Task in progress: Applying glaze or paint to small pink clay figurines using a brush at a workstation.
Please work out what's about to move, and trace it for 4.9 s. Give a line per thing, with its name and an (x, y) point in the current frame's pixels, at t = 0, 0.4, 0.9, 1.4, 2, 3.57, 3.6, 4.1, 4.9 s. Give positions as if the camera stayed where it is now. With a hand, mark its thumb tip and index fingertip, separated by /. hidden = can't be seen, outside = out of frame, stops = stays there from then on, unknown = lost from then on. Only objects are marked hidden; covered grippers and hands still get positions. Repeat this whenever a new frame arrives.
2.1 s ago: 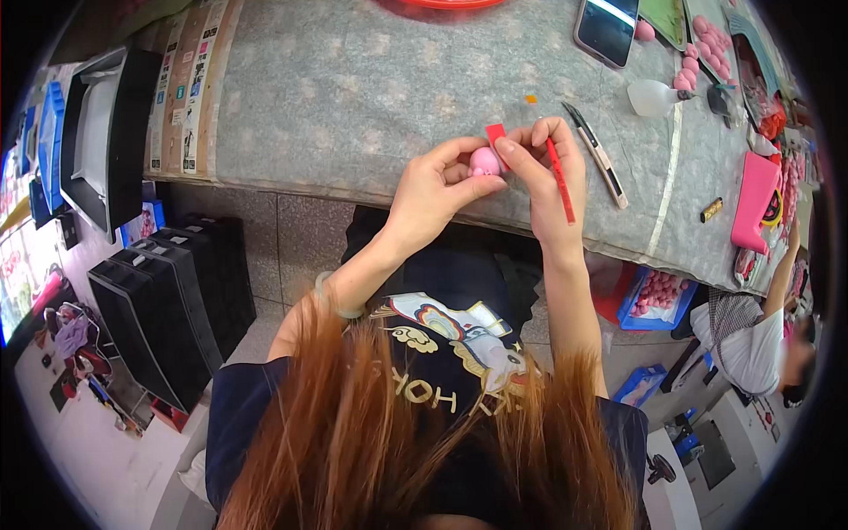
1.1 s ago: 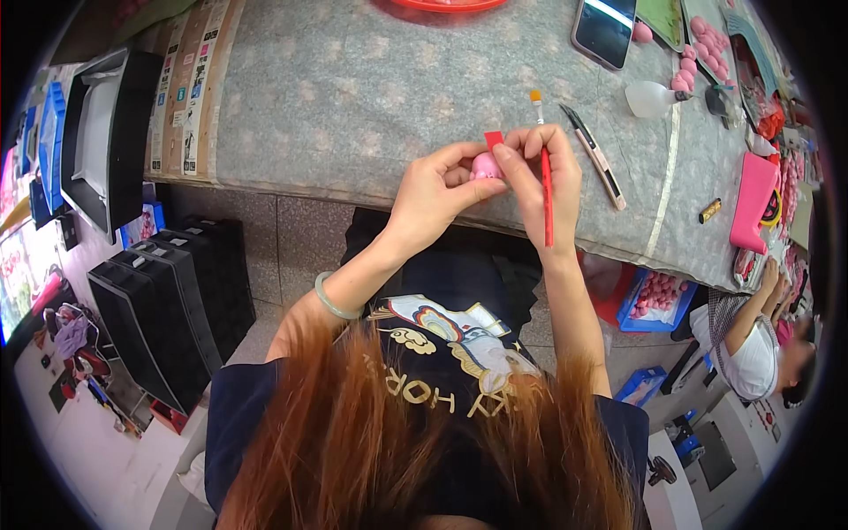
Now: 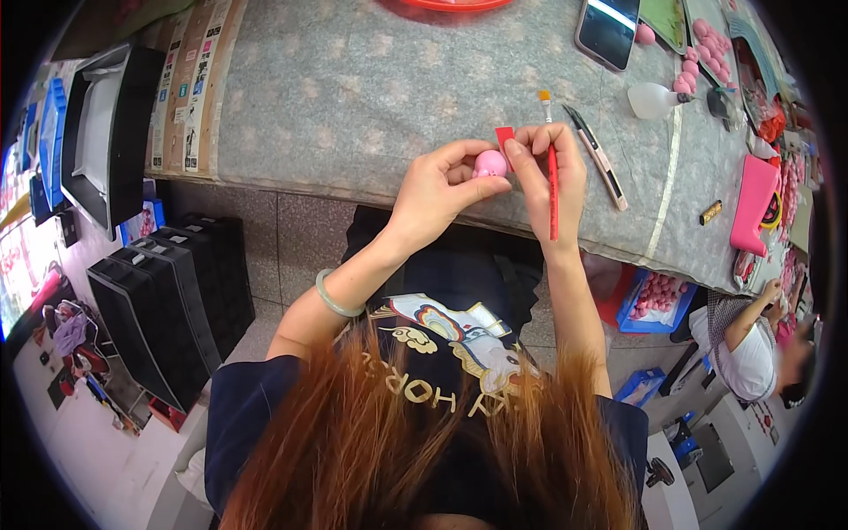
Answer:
red-handled paintbrush: (551, 167) (553, 168) (601, 173) (575, 163) (684, 185) (622, 188) (605, 186) (584, 181) (616, 182)
small red and gray sandpaper strip: (505, 140) (505, 145) (505, 104) stops
left hand: (500, 182)/(497, 154) (499, 181)/(497, 154) (489, 172)/(485, 137) (492, 175)/(486, 143) (504, 174)/(497, 139) (506, 177)/(500, 142) (504, 178)/(499, 143) (499, 181)/(496, 148) (503, 203)/(497, 157)
right hand: (512, 148)/(531, 154) (513, 152)/(533, 159) (577, 148)/(560, 132) (517, 156)/(512, 158) (684, 159)/(658, 148) (657, 192)/(637, 189) (627, 182)/(608, 183) (546, 165)/(544, 168) (586, 169)/(581, 167)

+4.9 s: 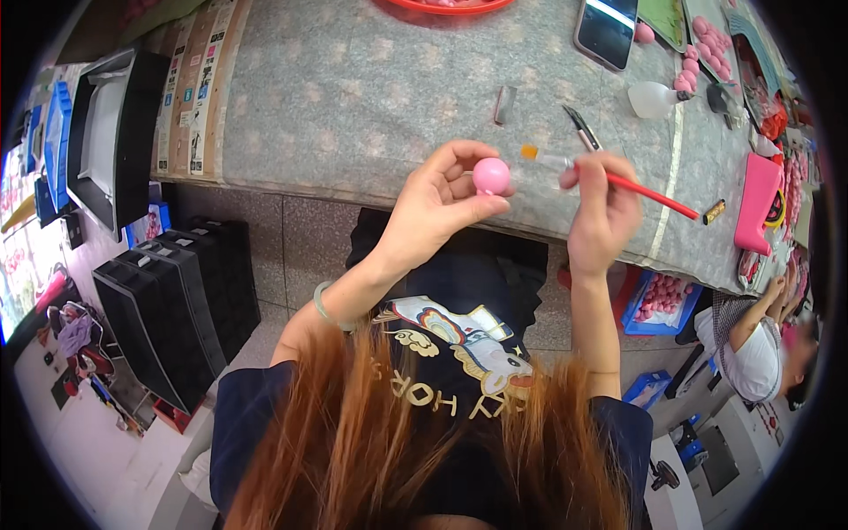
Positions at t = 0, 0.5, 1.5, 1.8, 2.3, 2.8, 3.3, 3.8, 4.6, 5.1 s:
pink clay figurine: (490, 176) (497, 212) (497, 206) (493, 210) (514, 191) (513, 194) (495, 182) (499, 199) (519, 170) (528, 174)
red-handled paintbrush: (612, 178) (613, 196) (572, 206) (567, 211) (559, 202) (557, 194) (573, 202) (565, 192) (576, 187) (586, 194)
left hand: (500, 201)/(493, 157) (518, 253)/(494, 193) (512, 244)/(493, 186) (519, 245)/(488, 185) (505, 221)/(490, 171) (500, 222)/(497, 176) (501, 212)/(497, 159) (509, 216)/(499, 176) (509, 192)/(504, 147) (496, 159)/(517, 153)
right hand: (581, 166)/(576, 164) (610, 183)/(592, 172) (547, 190)/(535, 179) (538, 199)/(526, 188) (503, 219)/(526, 171) (515, 220)/(534, 172) (522, 211)/(555, 175) (518, 190)/(539, 162) (511, 192)/(552, 151) (509, 199)/(560, 165)

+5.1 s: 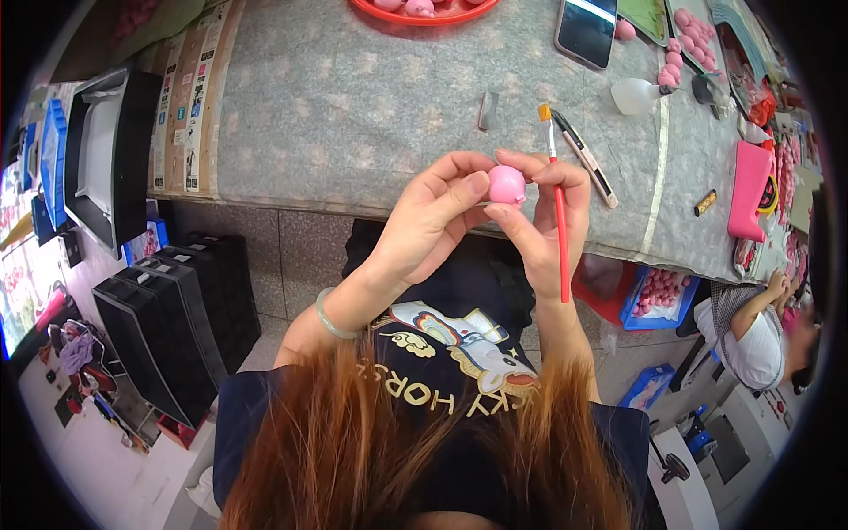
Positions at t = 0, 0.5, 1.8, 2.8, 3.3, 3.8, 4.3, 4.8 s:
pink clay figurine: (505, 185) (421, 28) outside hidden hidden hidden hidden hidden
red-handled paintbrush: (559, 201) (550, 199) (456, 154) (462, 143) (518, 128) (499, 107) stops
pink clay figurine with seam: hidden hidden hidden outside (245, 115) (406, 189) (462, 199) (481, 176)
left hand: (473, 174)/(494, 166) (431, 37)/(427, 11) outside unknown
right hand: (488, 209)/(534, 175) (500, 191)/(529, 175) (385, 133)/(391, 123) (394, 117)/(403, 105) (480, 119)/(482, 97) (514, 161)/(515, 123) (493, 199)/(458, 174) (493, 202)/(506, 155)

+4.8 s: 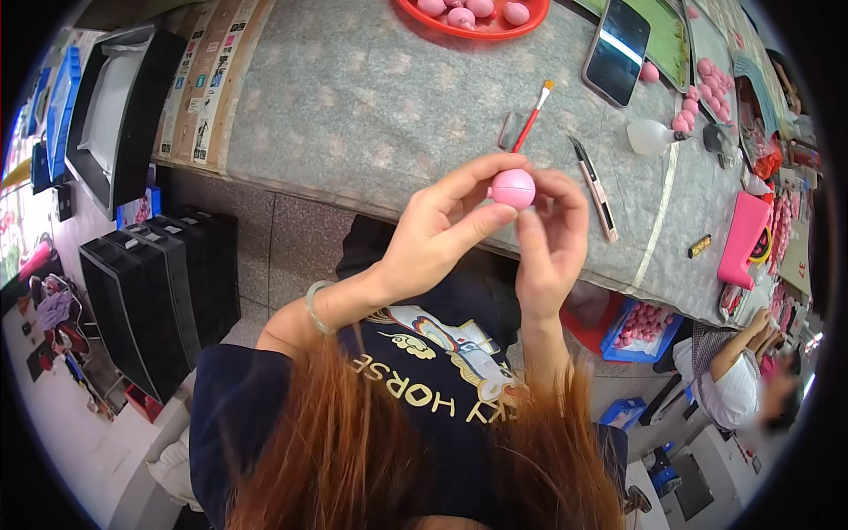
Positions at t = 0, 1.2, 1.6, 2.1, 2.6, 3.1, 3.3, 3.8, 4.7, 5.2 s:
pink clay figurine with seam: (513, 189) (496, 202) (498, 219) (496, 213) (522, 222) (525, 212) (526, 211) (523, 197) (506, 160) outside
left hand: (508, 215)/(514, 163) (506, 231)/(510, 175) (507, 252)/(516, 203) (511, 243)/(516, 190) (531, 234)/(530, 199) (526, 217)/(530, 193) (532, 215)/(535, 187) (542, 223)/(538, 182) (515, 173)/(508, 149) outside
right hand: (521, 216)/(538, 173) (506, 242)/(527, 173) (472, 281)/(501, 169) (484, 235)/(507, 195) (599, 205)/(507, 180) (585, 175)/(513, 190) (584, 169)/(515, 186) (596, 194)/(534, 144) (552, 129)/(492, 124) (348, 178)/(349, 158)

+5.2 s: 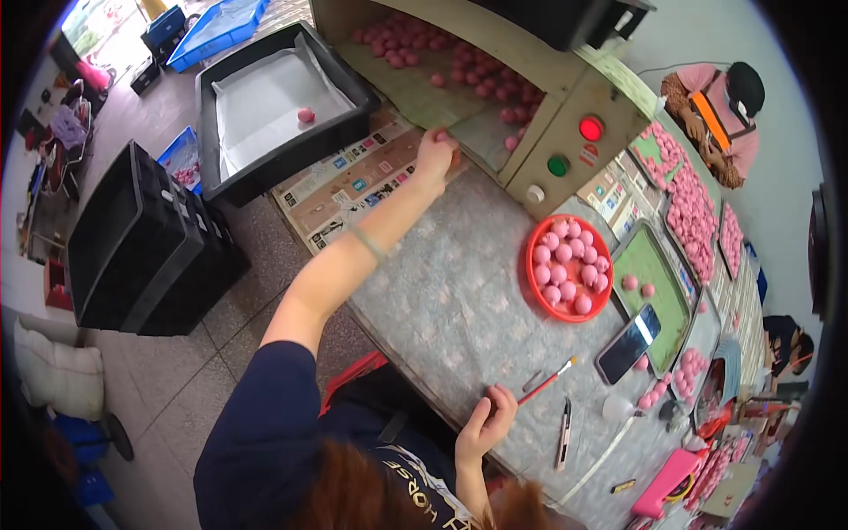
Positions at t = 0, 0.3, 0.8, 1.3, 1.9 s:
pink clay figurine with red tip: hidden hidden hidden (478, 89) (526, 406)
left hand: (455, 141)/(450, 127) (459, 86)/(446, 63) (527, 93)/(532, 82) (490, 101)/(483, 80) (519, 418)/(542, 390)
right hand: (485, 400)/(490, 391) (463, 372)/(468, 364) (451, 348)/(458, 339) (469, 359)/(472, 349) (540, 410)/(531, 394)

